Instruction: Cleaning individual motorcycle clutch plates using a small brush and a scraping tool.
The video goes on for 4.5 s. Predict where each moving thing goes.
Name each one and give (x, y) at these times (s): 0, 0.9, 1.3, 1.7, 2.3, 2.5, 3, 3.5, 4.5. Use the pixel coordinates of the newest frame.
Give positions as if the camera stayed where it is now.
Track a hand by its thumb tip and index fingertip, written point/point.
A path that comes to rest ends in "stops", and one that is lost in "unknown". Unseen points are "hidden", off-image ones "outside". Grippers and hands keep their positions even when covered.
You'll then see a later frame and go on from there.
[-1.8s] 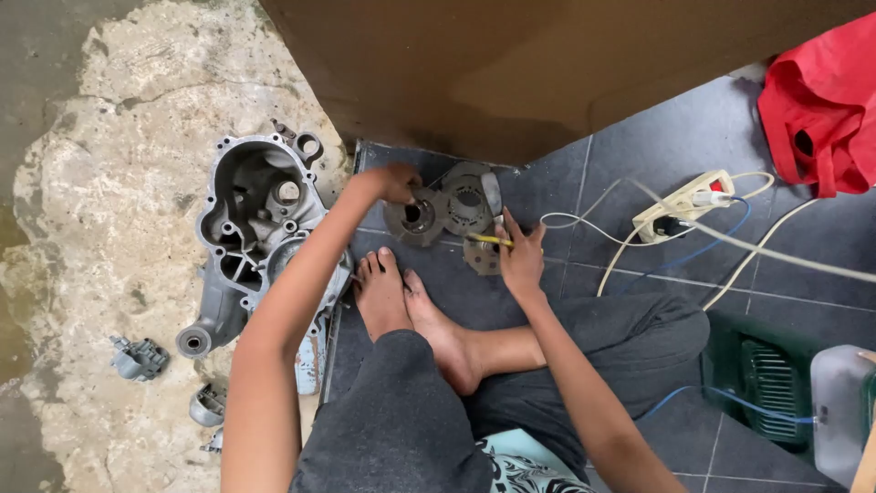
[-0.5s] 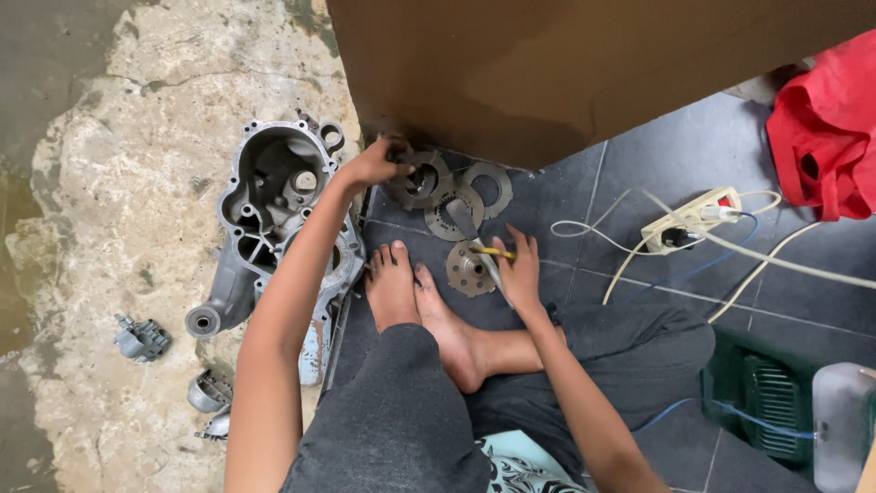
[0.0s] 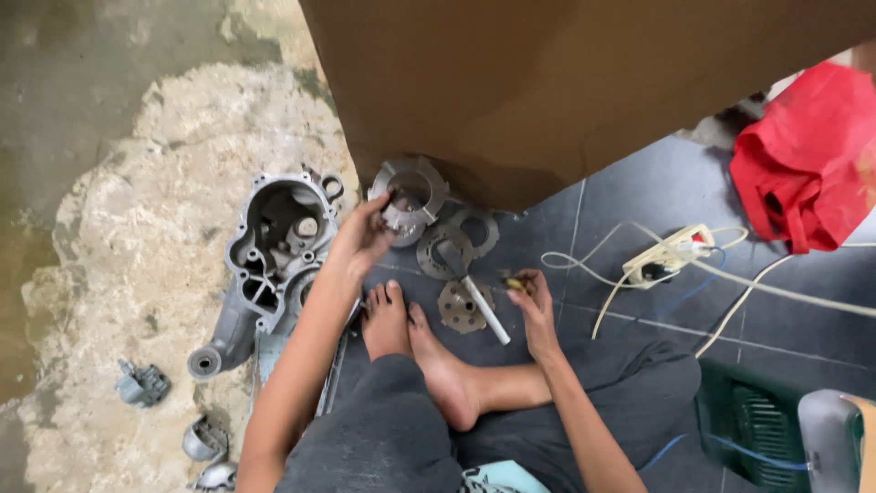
yellow-handled small brush: (513, 283) (491, 250) (509, 247) (481, 270) (479, 269) (473, 275) (489, 269) (494, 261) (467, 278)
tabbed ring-shaped clutch plate: (408, 193) (470, 272) (469, 275) (461, 276) (456, 272) (453, 276) stops
left hand: (388, 185)/(393, 195) (475, 290)/(448, 239) (471, 296)/(476, 253) (465, 295)/(466, 264) (458, 295)/(459, 256) (457, 297)/(461, 271) (455, 299)/(453, 261) stops
right hand: (508, 288)/(517, 276) (492, 260)/(508, 253) (508, 254)/(522, 249) (483, 276)/(496, 270) (480, 274)/(493, 270) (474, 282)/(488, 276) (485, 274)/(500, 275) (493, 267)/(507, 267) (468, 284)/(483, 283)

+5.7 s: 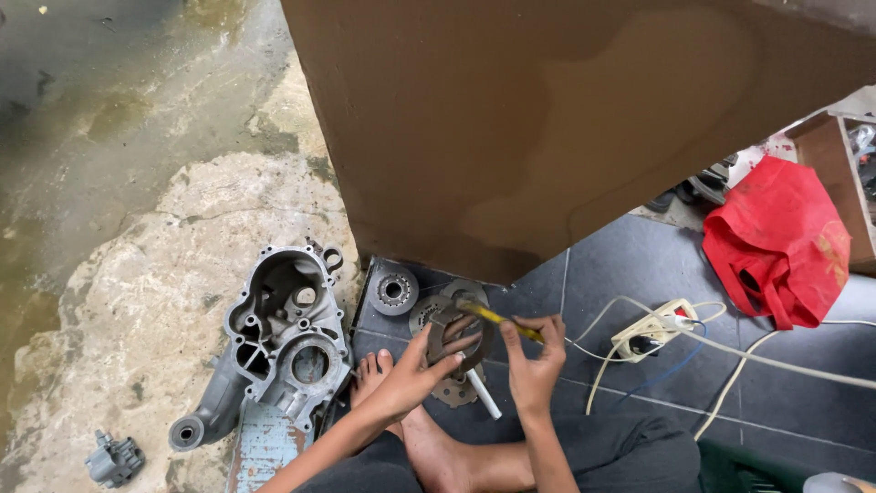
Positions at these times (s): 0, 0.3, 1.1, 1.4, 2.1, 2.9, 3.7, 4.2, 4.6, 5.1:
yellow-handled small brush: (501, 320) (487, 319) (468, 333) (475, 329) (510, 307) (470, 284) (474, 283) (493, 349) (461, 331) (512, 336)
tabbed ring-shaped clutch plate: (456, 336) (451, 334) (442, 330) (446, 331) (436, 314) (396, 291) (411, 308) (393, 317) (430, 333) (428, 336)
left hand: (456, 361)/(460, 320) (450, 360)/(452, 323) (446, 354)/(449, 318) (448, 354)/(448, 318) (463, 329)/(436, 290) (387, 313)/(391, 278) (412, 335)/(411, 295) (398, 335)/(369, 299) (433, 345)/(406, 322) (421, 361)/(421, 320)
right hand: (498, 326)/(509, 327) (483, 325)/(495, 325) (467, 337)/(480, 334) (476, 334)/(487, 333) (511, 308)/(516, 315) (477, 285)/(480, 287) (482, 293)/(484, 287) (507, 358)/(504, 357) (471, 344)/(473, 340) (519, 361)/(519, 354)

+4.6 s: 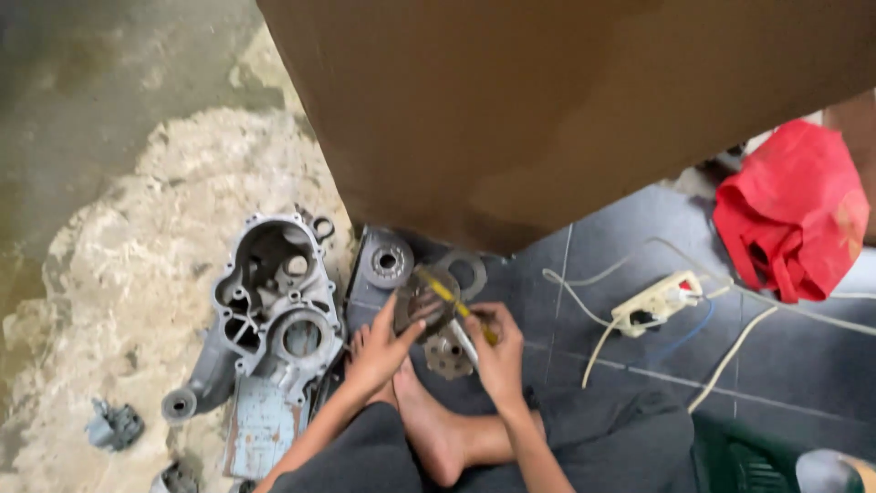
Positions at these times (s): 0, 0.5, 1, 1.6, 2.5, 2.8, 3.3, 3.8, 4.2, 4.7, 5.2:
yellow-handled small brush: (456, 304) (508, 308) (465, 318) (453, 310) (427, 317) (412, 322) (429, 316) (444, 310) (419, 325) (419, 327) (441, 307)
tabbed ring-shaped clutch plate: (424, 304) (422, 309) (426, 313) (420, 315) (416, 309) (411, 309) (410, 313) stops
left hand: (428, 316)/(400, 292) (415, 333)/(415, 292) (424, 342)/(408, 303) (416, 339)/(400, 301) (409, 337)/(399, 297) (431, 314)/(390, 285) (429, 322)/(390, 289) (408, 343)/(409, 298) stops
right hand: (466, 317)/(468, 313) (514, 332)/(514, 325) (469, 339)/(471, 324) (458, 331)/(461, 316) (444, 341)/(439, 327) (436, 337)/(427, 333) (447, 337)/(440, 337) (456, 337)/(455, 326) (446, 354)/(439, 342) (441, 355)/(431, 338) (457, 336)/(452, 321)

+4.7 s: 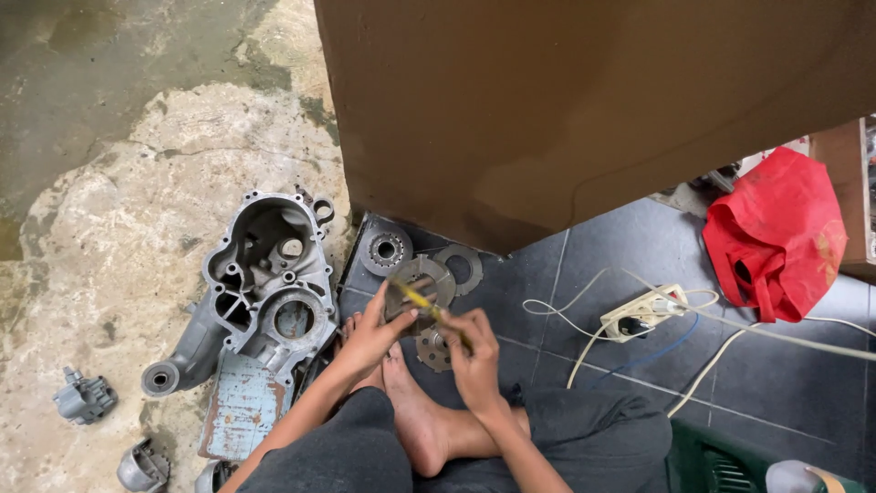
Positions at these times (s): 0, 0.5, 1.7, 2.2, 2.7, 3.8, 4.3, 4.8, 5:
yellow-handled small brush: (427, 305) (450, 287) (428, 298) (440, 295) (442, 290) hidden (666, 48) (669, 161) (670, 210)
tabbed ring-shaped clutch plate: (419, 293) (418, 298) (422, 285) (423, 291) (421, 294) (448, 309) (447, 309) (442, 306) (440, 305)
left hand: (412, 319)/(408, 275) (414, 321)/(396, 284) (416, 310)/(418, 272) (423, 307)/(400, 274) (430, 304)/(402, 276) (436, 328)/(440, 293) (433, 328)/(441, 287) (437, 319)/(427, 285) (450, 314)/(419, 283)
right hand: (447, 335)/(439, 316) (463, 317)/(460, 302) (447, 322)/(441, 321) (460, 317)/(452, 313) (457, 317)/(448, 312) unknown

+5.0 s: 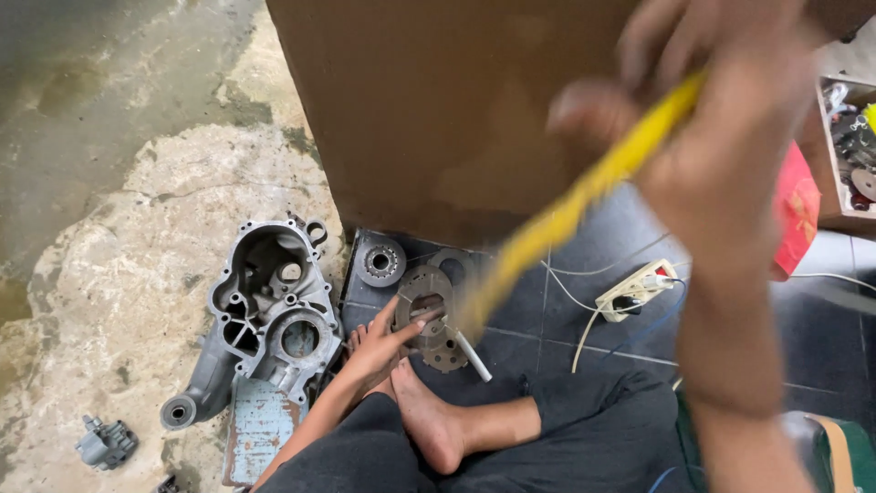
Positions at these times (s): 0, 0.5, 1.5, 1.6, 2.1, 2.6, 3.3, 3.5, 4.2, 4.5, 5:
yellow-handled small brush: (589, 189) (487, 293) (463, 298) (436, 316) (431, 319) (440, 321) (458, 294) (438, 308) (436, 302) (422, 319) (431, 304)
left hand: (434, 317)/(405, 291) (438, 331)/(426, 283) (446, 335)/(442, 291) (442, 334)/(437, 291) (439, 343)/(439, 302) (439, 341)/(438, 300) (442, 341)/(437, 306) (444, 335)/(429, 297) (440, 331)/(433, 290) (454, 335)/(435, 293) (420, 340)/(432, 300)
right hand: (527, 101)/(632, 48) (495, 317)/(490, 294) (479, 337)/(474, 320) (472, 345)/(464, 327) (469, 349)/(461, 333) (472, 347)/(463, 331) (473, 335)/(466, 318) (466, 339)/(456, 322) (461, 337)/(452, 320) (457, 350)/(448, 333) (460, 344)/(453, 320)

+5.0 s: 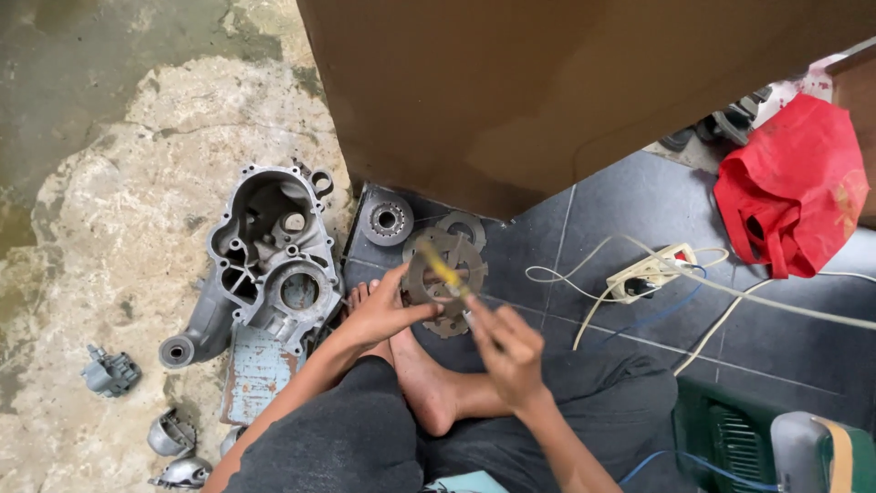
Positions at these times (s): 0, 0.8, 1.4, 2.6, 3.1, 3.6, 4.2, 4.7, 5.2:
yellow-handled small brush: (449, 277) (489, 273) (456, 290) (451, 295) (442, 304) (460, 288) (460, 283) (473, 266) (450, 287)
left hand: (435, 313)/(451, 273) (435, 315)/(450, 261) (434, 319)/(432, 270) (433, 320)/(444, 270) (433, 322)/(446, 273) (428, 318)/(438, 266) (428, 320)/(439, 269) (425, 319)/(431, 266) (431, 320)/(455, 284)
right hand: (476, 321)/(471, 296) (499, 317)/(501, 296) (484, 335)/(477, 314) (488, 333)/(479, 311) (482, 338)/(474, 314) (491, 328)/(485, 307) (489, 322)/(484, 299) (490, 314)/(485, 291) (484, 323)/(476, 300)

